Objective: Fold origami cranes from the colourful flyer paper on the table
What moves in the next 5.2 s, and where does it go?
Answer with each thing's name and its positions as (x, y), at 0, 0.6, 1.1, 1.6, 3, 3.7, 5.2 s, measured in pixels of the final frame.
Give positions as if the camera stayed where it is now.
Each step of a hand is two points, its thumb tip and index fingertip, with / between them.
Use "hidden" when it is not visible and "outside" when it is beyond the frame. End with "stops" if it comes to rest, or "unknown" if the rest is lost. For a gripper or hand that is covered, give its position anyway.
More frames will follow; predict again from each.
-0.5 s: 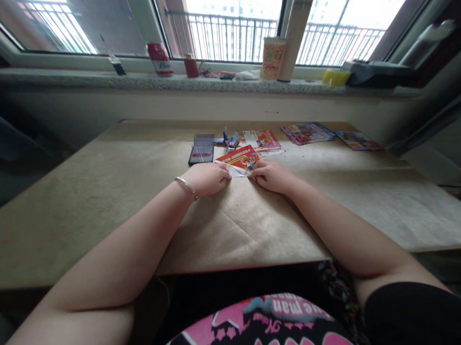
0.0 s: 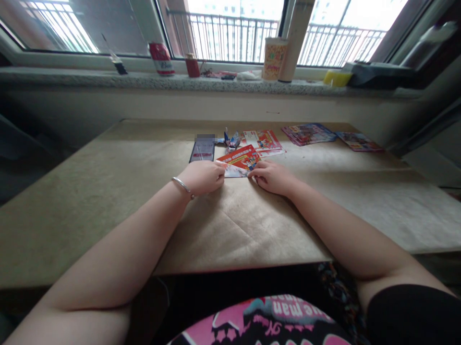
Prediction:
partly folded red and blue flyer paper: (241, 162) (241, 160) (242, 162) (243, 165) (248, 162) (253, 177) (257, 175)
left hand: (224, 177)/(219, 181) (236, 182)/(242, 179) (228, 181)/(234, 181) (221, 178)/(223, 182) (233, 181)/(238, 174) (238, 182)/(243, 173) (236, 184)/(245, 181)
right hand: (256, 177)/(248, 179) (254, 179)/(243, 176) (264, 177)/(253, 179) (274, 173)/(268, 179) (272, 168)/(261, 160) (262, 174)/(255, 175) (259, 172)/(263, 178)

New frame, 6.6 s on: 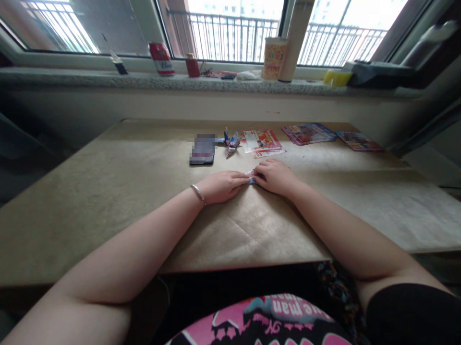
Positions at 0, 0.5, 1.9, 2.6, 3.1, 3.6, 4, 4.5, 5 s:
left hand: (241, 186)/(252, 182) (239, 183)/(247, 184) (245, 184)/(250, 182) (245, 183)/(249, 182) (243, 183)/(248, 182) (238, 183)/(242, 185) (236, 183)/(243, 182) (238, 181)/(245, 179) (239, 183)/(248, 181)

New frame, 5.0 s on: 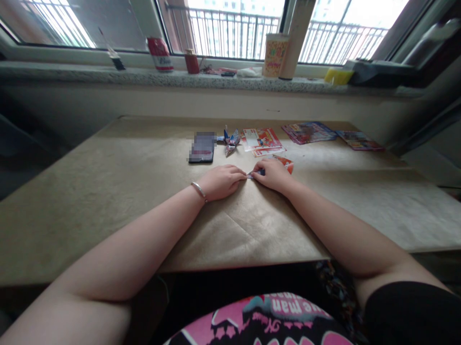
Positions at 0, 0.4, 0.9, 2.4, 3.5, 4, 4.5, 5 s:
partly folded red and blue flyer paper: (259, 172) (259, 172) (259, 172) (257, 159) stops
right hand: (252, 174)/(255, 174) (252, 173)/(255, 175) (252, 174)/(255, 175) (255, 174)/(248, 177) (271, 163)/(265, 165) (279, 159)/(274, 159) (262, 173)/(253, 172) (260, 176)/(250, 178)

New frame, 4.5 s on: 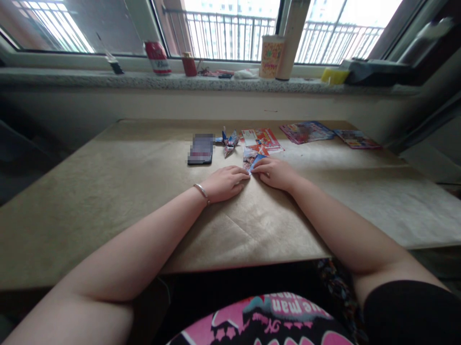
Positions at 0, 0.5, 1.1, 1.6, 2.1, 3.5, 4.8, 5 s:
partly folded red and blue flyer paper: (254, 157) (254, 158) (254, 159) (254, 157) (254, 160) (253, 165) (248, 179) (246, 179)
left hand: (243, 186)/(250, 180) (241, 183)/(248, 181) (236, 184)/(242, 187) (239, 183)/(244, 183) (239, 183)/(242, 186) (238, 182)/(246, 183) (242, 185)/(239, 164) (241, 184)/(240, 161)
right hand: (260, 173)/(252, 173) (258, 176)/(249, 178) (259, 175)/(249, 178) (256, 178)/(245, 180) (265, 172)/(255, 175) (263, 168)/(261, 156) (254, 179)/(250, 173) (252, 185)/(246, 174)

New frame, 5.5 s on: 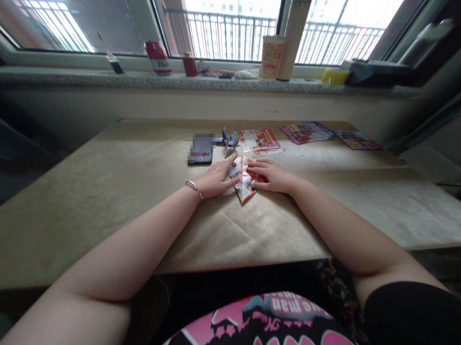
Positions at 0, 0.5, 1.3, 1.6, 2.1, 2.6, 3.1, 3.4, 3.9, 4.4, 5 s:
partly folded red and blue flyer paper: (244, 178) (245, 177) (245, 176) (245, 176) (244, 175) (245, 169) (246, 164) (246, 164) (246, 166) (244, 160) (240, 163)
left hand: (240, 180)/(238, 155) (224, 155)/(228, 148) (227, 180)/(227, 181) (219, 178)/(220, 179) (218, 176)/(223, 177) (220, 180)/(221, 179) (230, 168)/(221, 172) (231, 169)/(225, 166) (229, 169)/(225, 168) (228, 169)/(231, 157) (241, 191)/(246, 181)
right hand: (251, 186)/(244, 172) (253, 183)/(247, 170) (260, 177)/(257, 171) (270, 175)/(262, 175) (273, 176)/(259, 172) (269, 176)/(265, 178) (260, 167)/(267, 173) (254, 171)/(265, 169) (263, 173)/(265, 170) (264, 173)/(265, 173) (257, 181)/(257, 178)

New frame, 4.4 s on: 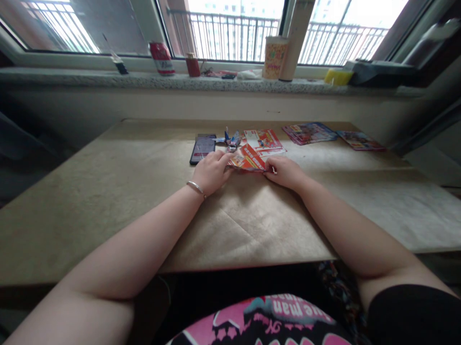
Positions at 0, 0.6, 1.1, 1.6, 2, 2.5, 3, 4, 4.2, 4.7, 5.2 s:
left hand: (231, 169)/(233, 158) (243, 192)/(248, 181) (240, 175)/(238, 184) (238, 173)/(233, 179) (234, 174)/(230, 175) (232, 171)/(229, 174) (231, 170)/(228, 175) (235, 175)/(237, 175) (235, 175)/(237, 175) (236, 175)/(236, 174) (240, 179)/(240, 172)
right hand: (266, 173)/(267, 173) (260, 181)/(259, 178) (259, 178)/(256, 173) (259, 177)/(257, 177) (259, 176)/(256, 176) (255, 179)/(251, 178) (254, 178)/(251, 178) stops

